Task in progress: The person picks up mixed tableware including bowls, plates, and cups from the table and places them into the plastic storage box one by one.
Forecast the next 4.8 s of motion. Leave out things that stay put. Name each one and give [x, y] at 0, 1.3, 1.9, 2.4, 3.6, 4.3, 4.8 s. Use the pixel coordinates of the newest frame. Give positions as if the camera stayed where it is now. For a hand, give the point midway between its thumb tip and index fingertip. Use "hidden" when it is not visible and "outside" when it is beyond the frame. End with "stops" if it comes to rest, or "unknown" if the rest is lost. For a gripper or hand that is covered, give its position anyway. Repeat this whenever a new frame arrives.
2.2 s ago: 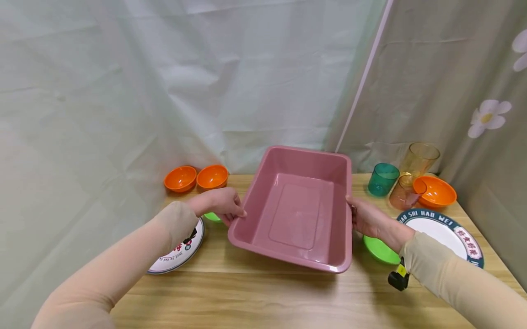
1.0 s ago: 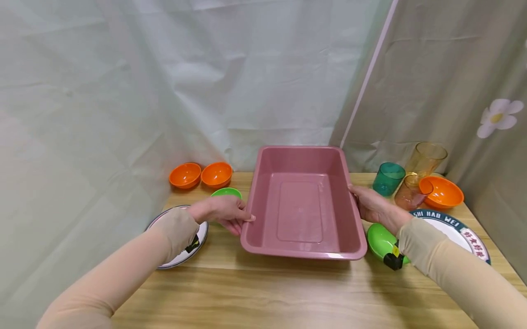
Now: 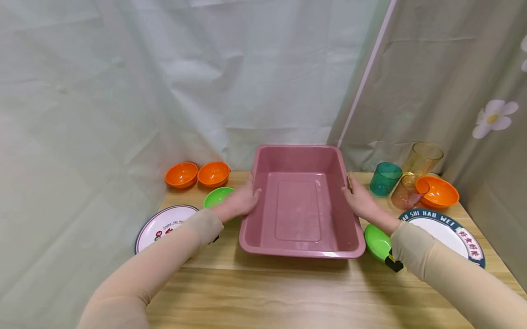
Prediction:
left hand: [246, 179] [247, 177] [254, 173] [261, 182] [259, 200] [208, 197] [187, 201]
right hand: [337, 178] [335, 176] [336, 177] [331, 186] [309, 211] [268, 210] [237, 215]

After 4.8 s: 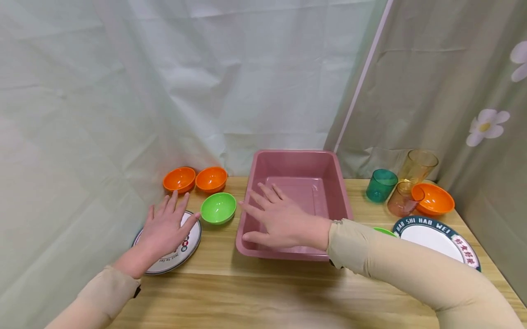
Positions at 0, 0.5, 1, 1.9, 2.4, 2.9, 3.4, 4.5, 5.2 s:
white plate with red characters: [167, 242] [167, 242] [167, 242] [176, 235] [175, 236] [175, 235] [171, 232] [163, 218] [190, 196]
left hand: [184, 205] [167, 213] [133, 231] [138, 248] [135, 251] [135, 246] [127, 237] [118, 222] [149, 200]
right hand: [232, 219] [203, 225] [198, 229] [202, 231] [204, 231] unknown

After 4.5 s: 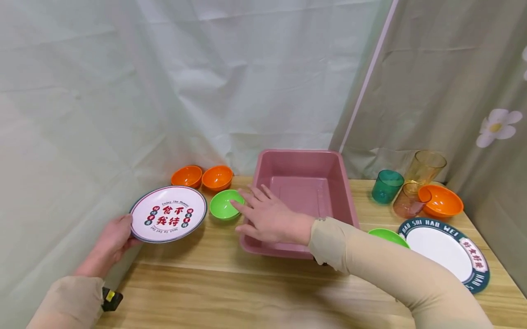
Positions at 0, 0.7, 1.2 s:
white plate with red characters: [168, 214] [194, 193] hidden
left hand: [127, 217] [156, 197] unknown
right hand: [224, 216] [243, 199] unknown

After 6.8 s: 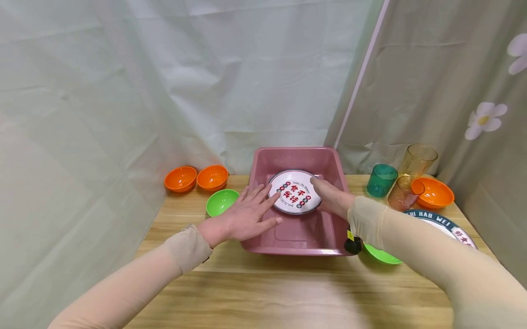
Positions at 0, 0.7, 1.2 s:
left hand: [271, 205] [256, 192] [253, 196]
right hand: [303, 182] [305, 195] [312, 207]

